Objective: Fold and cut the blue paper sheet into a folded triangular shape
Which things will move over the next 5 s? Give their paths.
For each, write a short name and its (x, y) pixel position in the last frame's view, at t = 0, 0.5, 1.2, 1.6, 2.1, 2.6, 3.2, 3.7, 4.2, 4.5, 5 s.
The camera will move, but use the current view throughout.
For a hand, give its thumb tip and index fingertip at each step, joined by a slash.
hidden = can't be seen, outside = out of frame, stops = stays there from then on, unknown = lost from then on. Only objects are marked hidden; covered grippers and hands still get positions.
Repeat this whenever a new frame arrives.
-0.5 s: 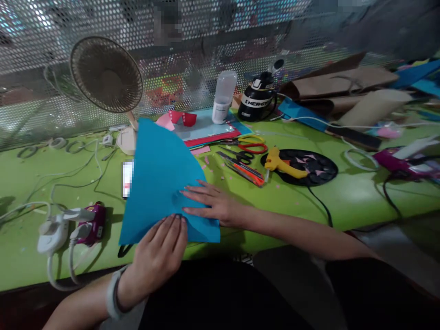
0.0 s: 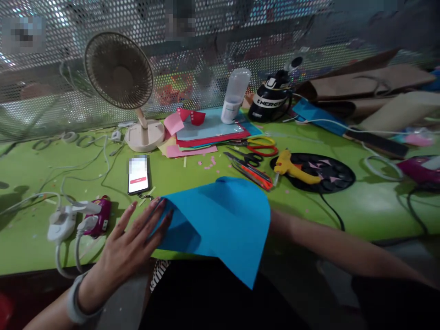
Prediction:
blue paper sheet: (217, 220) (196, 225) (195, 219) (200, 222) (198, 215) (188, 196) stops
left hand: (155, 233)/(172, 219) (148, 232)/(168, 230) (165, 254)/(175, 248) (178, 253)/(184, 251) (206, 254)/(212, 251) (206, 201)/(195, 209) (186, 192)/(187, 184) stops

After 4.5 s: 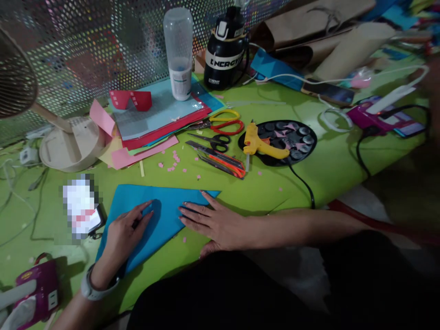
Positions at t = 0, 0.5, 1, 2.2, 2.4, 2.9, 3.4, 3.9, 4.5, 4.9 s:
left hand: (150, 215)/(150, 202) (151, 214)/(150, 202) (151, 216)/(152, 204) (149, 215)/(149, 200) (148, 214)/(150, 199) (149, 213)/(147, 198) (149, 214)/(149, 199) (150, 216)/(150, 200) (148, 218)/(165, 203) (154, 220)/(165, 203)
right hand: (198, 253)/(179, 222) (197, 256)/(180, 215) (199, 256)/(182, 218) (199, 257)/(181, 225) (198, 256)/(180, 223) (198, 255)/(179, 219) (198, 257)/(184, 214) (198, 258)/(184, 216) (198, 256)/(184, 214) (213, 240)/(202, 199)

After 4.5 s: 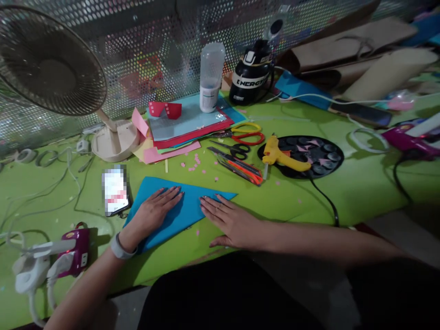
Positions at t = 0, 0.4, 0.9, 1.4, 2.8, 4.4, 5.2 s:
blue paper sheet: (173, 207) (175, 206) (176, 209) (171, 211) (167, 208) (170, 212) (161, 194)
left hand: (167, 207)/(184, 196) (173, 208)/(184, 196) (189, 233)/(186, 196) (186, 246)/(186, 196) (215, 252)/(218, 205) (146, 303)/(151, 258) (122, 197)/(129, 182)
right hand: (209, 248)/(199, 208) (225, 237)/(219, 196) (228, 234)/(222, 195) (211, 242)/(207, 200) (228, 233)/(226, 194) (174, 191)/(177, 188) (212, 163)/(207, 160)

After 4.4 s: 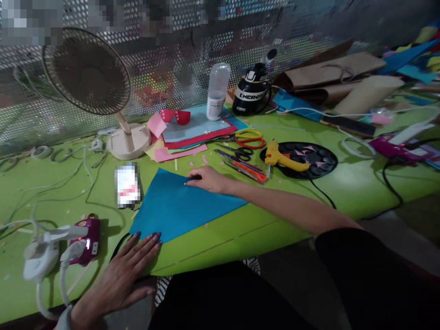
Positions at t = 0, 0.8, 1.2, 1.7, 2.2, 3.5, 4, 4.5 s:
blue paper sheet: (180, 204) (181, 173) (199, 196) (208, 201) (207, 198) (201, 179) stops
left hand: (154, 294)/(162, 246) (146, 175)/(153, 164) (166, 208)/(181, 201) (173, 221)/(186, 214) (175, 230)/(182, 222) (203, 224)/(206, 196) (212, 222)/(210, 194) (213, 223)/(215, 194)
right hand: (184, 184)/(186, 183) (227, 146)/(222, 146) (224, 181)/(215, 185) (235, 192)/(222, 192) (240, 205)/(226, 200) (217, 182)/(224, 182) (219, 179)/(224, 179) (222, 177)/(224, 176)

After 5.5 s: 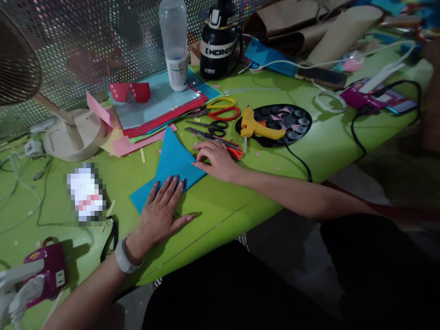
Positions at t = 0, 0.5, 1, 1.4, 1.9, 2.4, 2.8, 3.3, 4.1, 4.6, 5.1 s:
blue paper sheet: (170, 170) (170, 168) (170, 169) (170, 170) (169, 171) (171, 177) (168, 176) (169, 178) (170, 174) (170, 173) (169, 180)
left hand: (193, 218)/(187, 182) (192, 217)/(189, 184) (192, 217)/(188, 185) (192, 217)/(187, 186) (193, 219)/(189, 186) (176, 246)/(167, 202) (167, 258)/(159, 214) unknown
right hand: (193, 164)/(198, 163) (193, 162)/(197, 163) (190, 170)/(188, 161) (194, 218)/(187, 181) (195, 199)/(185, 170) (202, 212)/(189, 175) (167, 206)/(178, 198) (184, 198)/(198, 187) (183, 195)/(197, 183) stops

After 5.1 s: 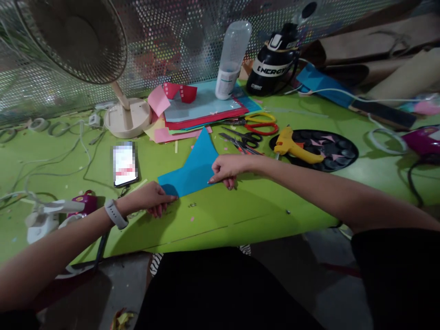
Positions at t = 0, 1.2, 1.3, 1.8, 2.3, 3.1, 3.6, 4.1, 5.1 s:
orange utility knife: (241, 145) (241, 145) (247, 142) (243, 143) (242, 146) (240, 144) (243, 155) (241, 168) (240, 176)
left hand: (181, 198)/(164, 211) (184, 183)/(182, 163) (183, 184)/(182, 163) (181, 184)/(180, 165) (181, 183)/(180, 165) (183, 186)/(173, 165) (183, 184)/(173, 167) (189, 195)/(199, 175) (190, 200)/(200, 177)
right hand: (204, 186)/(220, 178) (247, 155)/(250, 153) (248, 154)/(249, 154) (254, 144)/(255, 150) (240, 153)/(248, 148) (245, 155)/(245, 150) (245, 164)/(235, 157) (241, 174)/(232, 168) (244, 182)/(234, 174)

